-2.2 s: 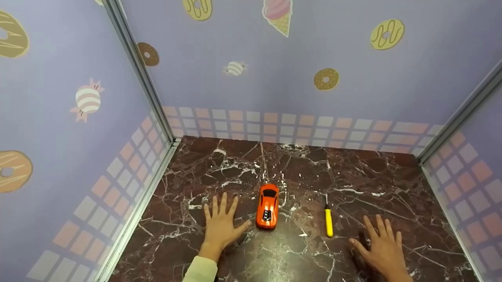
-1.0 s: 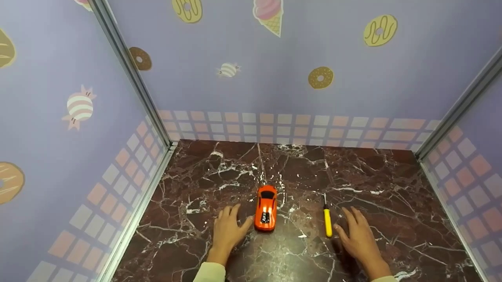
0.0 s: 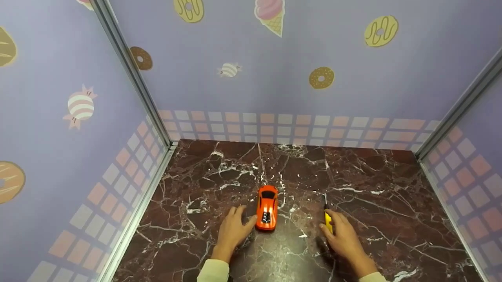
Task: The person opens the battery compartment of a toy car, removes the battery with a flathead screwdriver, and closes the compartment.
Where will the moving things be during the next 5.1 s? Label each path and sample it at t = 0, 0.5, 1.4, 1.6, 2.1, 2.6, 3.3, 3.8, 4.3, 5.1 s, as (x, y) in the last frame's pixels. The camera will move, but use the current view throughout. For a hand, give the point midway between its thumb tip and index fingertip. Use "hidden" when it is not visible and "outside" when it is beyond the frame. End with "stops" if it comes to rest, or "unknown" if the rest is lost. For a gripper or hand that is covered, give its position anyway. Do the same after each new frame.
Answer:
left hand: (249, 208) (250, 208) (251, 208) (251, 208) (254, 208) (254, 209) (256, 210) (258, 210) stops
right hand: (320, 213) (312, 214) (295, 218) (293, 218) (289, 219) (282, 220) (277, 219) (272, 220) stops

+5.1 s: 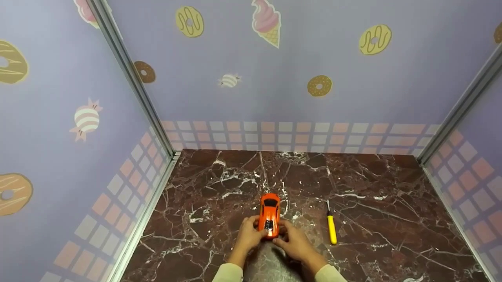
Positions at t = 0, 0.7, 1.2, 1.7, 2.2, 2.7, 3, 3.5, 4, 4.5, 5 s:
orange toy car: (269, 216) (270, 216) (272, 217) (274, 217) (275, 217) (276, 218) (277, 218) (278, 218) (279, 217) (280, 219) (279, 221)
left hand: (261, 220) (262, 219) (263, 220) (266, 220) (267, 218) (268, 216) (267, 215) (267, 216) (266, 215) (262, 210) (261, 209)
right hand: (272, 228) (272, 227) (274, 227) (275, 225) (277, 225) (280, 221) (278, 221) (280, 222) (284, 217) (287, 217) (290, 220)

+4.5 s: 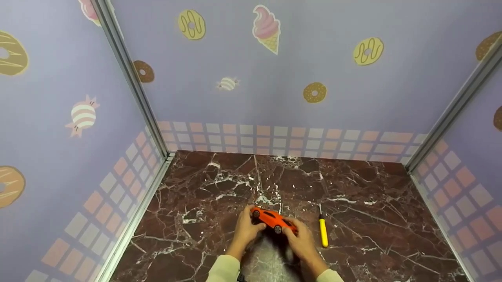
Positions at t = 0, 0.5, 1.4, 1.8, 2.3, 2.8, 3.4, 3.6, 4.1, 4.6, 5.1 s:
orange toy car: (273, 221) (273, 223) (275, 222) (275, 220) (276, 220) (277, 221) (277, 223) (277, 224) (278, 227) (278, 229) (278, 232)
right hand: (281, 220) (283, 222) (283, 221) (285, 221) (287, 219) (290, 217) (292, 216) (292, 217) (292, 219) (292, 221) (291, 225)

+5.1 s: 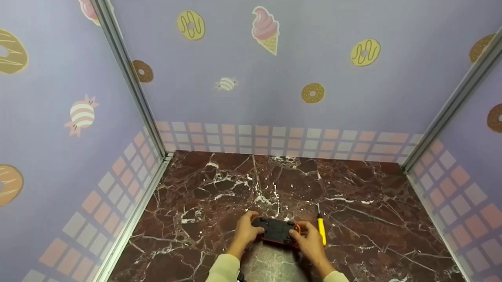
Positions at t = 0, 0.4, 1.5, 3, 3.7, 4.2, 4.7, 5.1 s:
right hand: (290, 224) (290, 225) (289, 228) (285, 229) (284, 231) (283, 232) stops

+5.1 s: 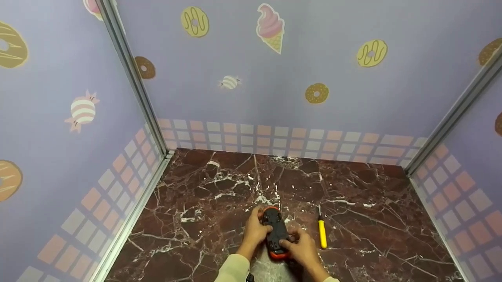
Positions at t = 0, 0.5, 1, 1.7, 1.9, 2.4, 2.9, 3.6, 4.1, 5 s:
left hand: (263, 213) (265, 218) (268, 220) (269, 222) (269, 223) (269, 225) (269, 226) stops
right hand: (281, 234) (280, 235) (280, 235) (282, 237) (282, 237) (282, 229) (281, 225) (278, 224) stops

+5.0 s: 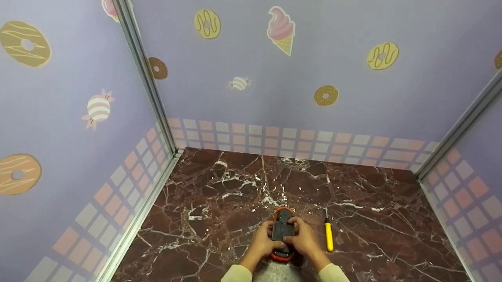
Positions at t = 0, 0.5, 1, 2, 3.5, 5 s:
black battery cover: (283, 231) (282, 230) (282, 230) (283, 230) (296, 226) (305, 231)
right hand: (283, 227) (285, 225) (287, 223) (287, 221) (300, 219) (308, 222)

